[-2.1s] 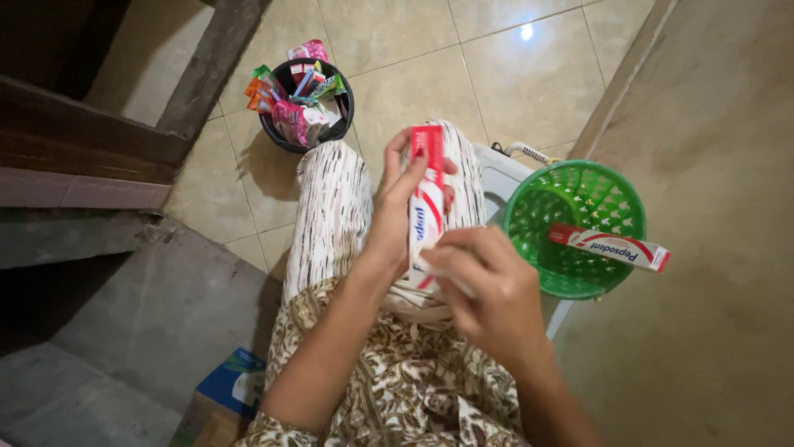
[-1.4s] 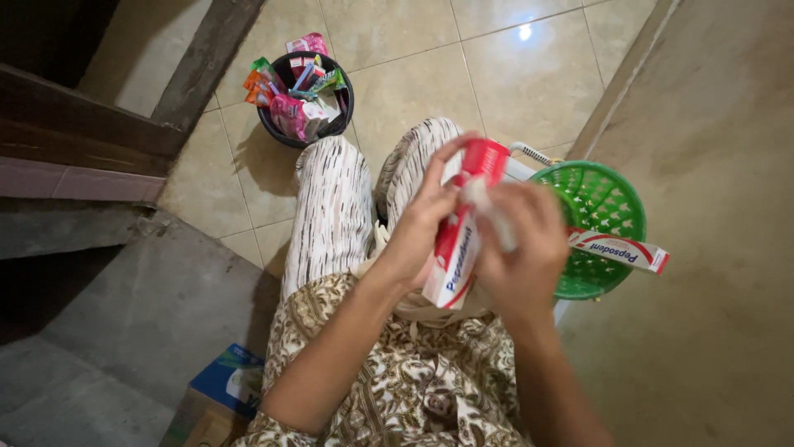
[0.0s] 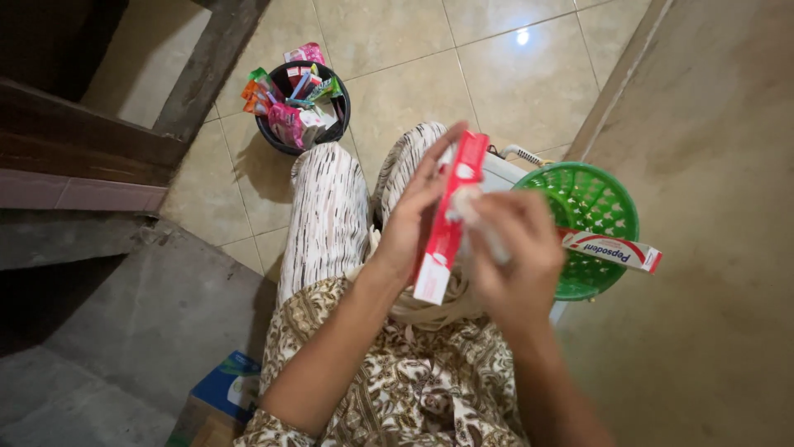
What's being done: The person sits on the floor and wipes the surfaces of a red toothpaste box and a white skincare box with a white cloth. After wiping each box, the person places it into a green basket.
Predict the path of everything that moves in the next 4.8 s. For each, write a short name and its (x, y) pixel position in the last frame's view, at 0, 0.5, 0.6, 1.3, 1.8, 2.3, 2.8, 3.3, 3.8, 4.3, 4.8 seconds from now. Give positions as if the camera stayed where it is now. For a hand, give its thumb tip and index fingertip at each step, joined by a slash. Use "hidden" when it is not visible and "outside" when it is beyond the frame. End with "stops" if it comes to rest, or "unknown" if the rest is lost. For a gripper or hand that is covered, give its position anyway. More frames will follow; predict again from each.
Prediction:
red and white Pepsodent toothpaste box: (450, 217) (448, 228) (443, 218) (429, 198) (450, 219) (425, 203) (430, 187) (449, 209) (454, 216) (466, 229) (476, 232)
white cloth: (474, 217) (498, 192) (469, 208) (429, 259) (469, 238) (483, 276) (463, 264) (515, 232) (498, 225) (506, 241) (522, 244)
left hand: (448, 174)/(461, 127) (452, 186)/(471, 147) (441, 174)/(454, 135) (416, 165)/(414, 116) (450, 183)/(454, 131) (398, 164)/(401, 139) (395, 160)/(399, 139) (441, 174)/(449, 136) (464, 243)/(469, 185) (472, 255)/(487, 196) (482, 260)/(495, 199)
right hand: (476, 231)/(475, 203) (481, 193)/(485, 169) (465, 216)/(465, 187) (442, 259)/(432, 236) (471, 236)/(471, 212) (480, 280)/(479, 256) (467, 267)/(462, 255) (535, 196)/(543, 182) (472, 240)/(500, 199) (481, 249)/(505, 231) (490, 250)/(516, 239)

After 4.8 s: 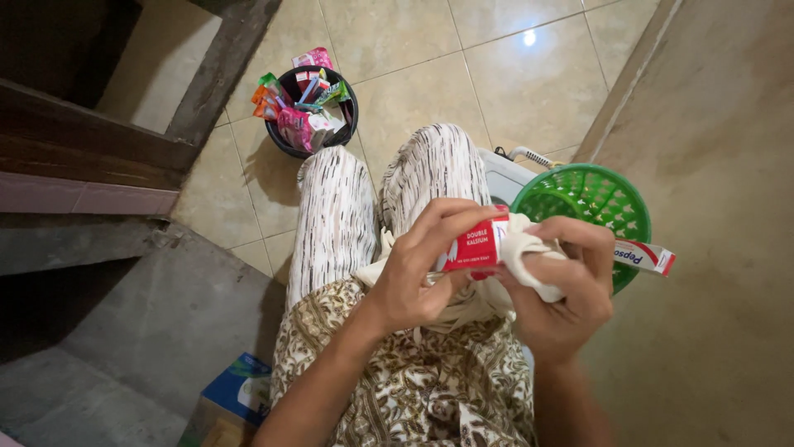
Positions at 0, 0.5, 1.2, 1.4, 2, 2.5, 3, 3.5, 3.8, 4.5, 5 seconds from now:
red and white Pepsodent toothpaste box: (474, 243) (477, 236) (443, 262) (442, 234) (433, 189) (431, 163) (460, 190) (470, 216) (464, 204) (468, 196) (481, 218)
white cloth: (521, 255) (523, 247) (492, 220) (458, 247) (437, 274) (438, 284) (472, 253) (498, 224) (480, 245) (488, 248) (520, 219)
left hand: (481, 271)/(492, 210) (474, 264)/(490, 200) (444, 204)/(465, 200) (427, 189)/(445, 178) (422, 157)/(435, 136) (414, 126)/(427, 106) (446, 148)/(459, 129) (473, 173)/(487, 147) (456, 161)/(471, 135) (463, 169)/(479, 144) (459, 180)/(490, 191)
right hand: (490, 261)/(515, 250) (490, 255)/(517, 240) (479, 249)/(479, 219) (473, 267)/(451, 247) (468, 277)/(435, 256) (464, 291)/(434, 274) (491, 261)/(465, 235) (501, 241)/(485, 217) (483, 255)/(462, 237) (507, 252)/(481, 225) (529, 223)/(513, 184)

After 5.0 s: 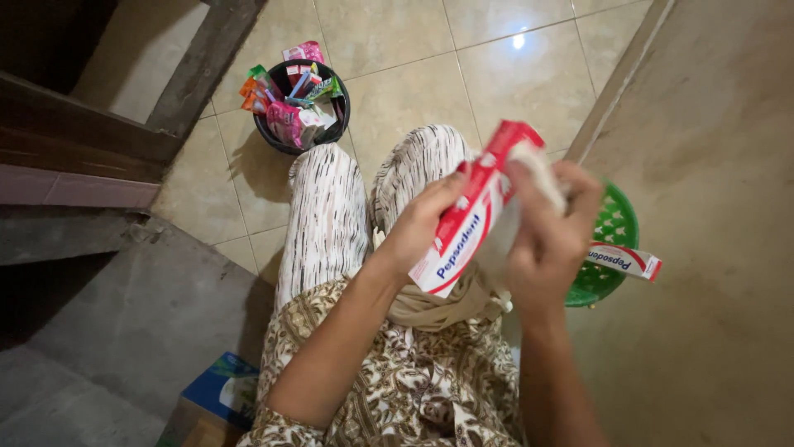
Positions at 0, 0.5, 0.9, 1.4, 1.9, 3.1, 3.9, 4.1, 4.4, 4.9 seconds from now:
red and white Pepsodent toothpaste box: (475, 210) (461, 216) (453, 195) (445, 186) (453, 184) (447, 170) (476, 206) (476, 220) (429, 160) (488, 204)
white cloth: (514, 211) (508, 215) (457, 244) (431, 262) (446, 247) (447, 250) (503, 215) (531, 183) (435, 254) (503, 217)
left hand: (455, 171)/(484, 183) (445, 173)/(473, 189) (436, 163)/(464, 169) (415, 139)/(462, 130) (428, 142)/(464, 121) (427, 149)/(459, 155) (453, 169)/(477, 156) (464, 183)/(480, 161) (409, 140)/(428, 120) (514, 214)/(504, 163)
right hand: (522, 216)/(509, 176) (515, 204)/(504, 167) (470, 260)/(452, 230) (462, 261)/(433, 236) (467, 258)/(444, 224) (461, 255)/(443, 232) (501, 230)/(489, 197) (518, 206)/(515, 160) (443, 261)/(426, 239) (517, 205)/(540, 163)

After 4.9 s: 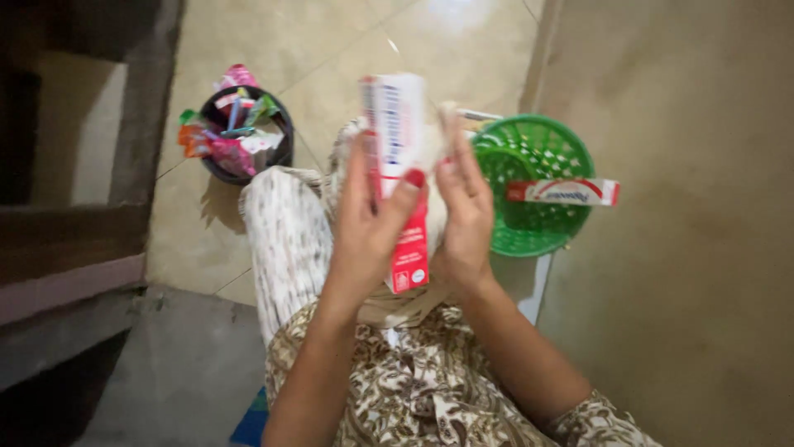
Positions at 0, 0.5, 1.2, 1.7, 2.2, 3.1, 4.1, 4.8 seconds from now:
red and white Pepsodent toothpaste box: (401, 181) (559, 176) (568, 167) (531, 151) (527, 140) (551, 226) (557, 219) (545, 223)
white cloth: (437, 186) (388, 252) (486, 288) (472, 284) (473, 283) (514, 279) (515, 265) (516, 265)
left hand: (425, 184)/(407, 134) (573, 196)/(568, 142) (557, 181)/(585, 145) (526, 166)/(533, 120) (524, 134)/(532, 94) (513, 203)/(543, 178) (528, 214)/(538, 182) (549, 173)/(558, 159)
right hand: (444, 170)/(455, 121) (387, 229)/(369, 206) (536, 240)/(548, 229) (522, 228)/(536, 203) (522, 238)/(554, 207) (600, 257)/(614, 242) (531, 257)/(538, 246) (545, 246)/(541, 238)

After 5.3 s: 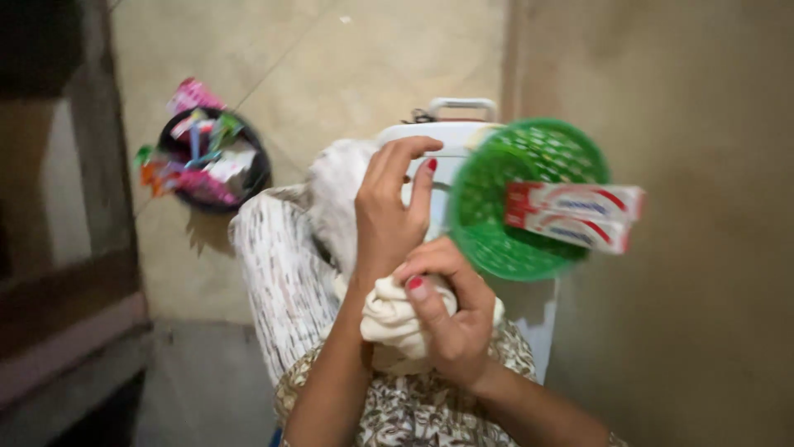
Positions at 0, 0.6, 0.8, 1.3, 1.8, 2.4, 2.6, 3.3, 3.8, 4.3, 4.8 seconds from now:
white cloth: (399, 317) (328, 220) (343, 221) (330, 204) (286, 212) (257, 201) (252, 197) (280, 308) (343, 259) (382, 286) (391, 275)
white skincare box: hidden hidden hidden hidden (242, 166) (233, 175) (219, 169) (168, 261) (320, 217) (356, 209) (380, 210)
left hand: (425, 162)/(431, 144) (326, 114)/(334, 99) (352, 114)/(362, 100) (262, 157)/(269, 142) (251, 198)/(256, 190) (245, 205)/(252, 197) (206, 193)/(209, 188) (56, 264)/(208, 169) (249, 188)/(304, 146) (311, 198)/(361, 187) (333, 191)/(381, 182)
right hand: (412, 283)/(404, 275) (339, 178)/(333, 172) (359, 181)/(352, 175) (316, 138)/(312, 122) (260, 181)/(265, 175) (242, 186)/(242, 170) (233, 170)/(235, 154) (272, 282)/(261, 177) (358, 223)/(361, 151) (363, 277)/(329, 254) (370, 266)/(337, 252)

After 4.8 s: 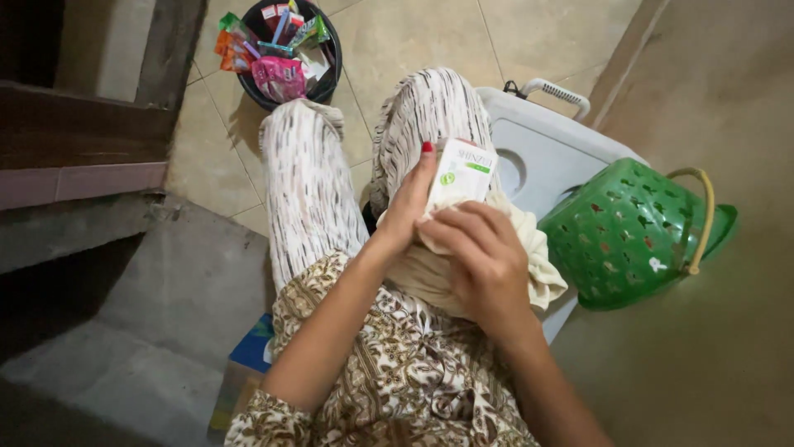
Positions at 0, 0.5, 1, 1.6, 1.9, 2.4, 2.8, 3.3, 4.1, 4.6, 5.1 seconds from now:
white cloth: (478, 261) (496, 252) (495, 255) (474, 254) (471, 259) (464, 247) (500, 219) (490, 237) (454, 252) stops
white skincare box: (459, 186) (461, 187) (462, 185) (430, 163) (448, 174) (446, 183) (467, 218) (472, 196) (470, 168) (445, 170) (435, 164)
left hand: (424, 150)/(466, 158) (425, 150)/(472, 153) (428, 145)/(469, 147) (408, 137)/(445, 130) (415, 138)/(433, 105) (417, 137)/(448, 125) (477, 185)/(499, 146) (458, 146)/(509, 132) (439, 126)/(481, 119) (442, 136)/(462, 116) (419, 130)/(425, 93)
right hand: (451, 243)/(431, 218) (455, 243)/(434, 218) (461, 240)/(440, 219) (474, 237)/(462, 215) (493, 226)/(493, 203) (471, 237)/(454, 211) (508, 184)/(520, 160) (500, 196)/(502, 166) (458, 235)/(450, 218) (460, 221)/(456, 202) (468, 228)/(459, 202)

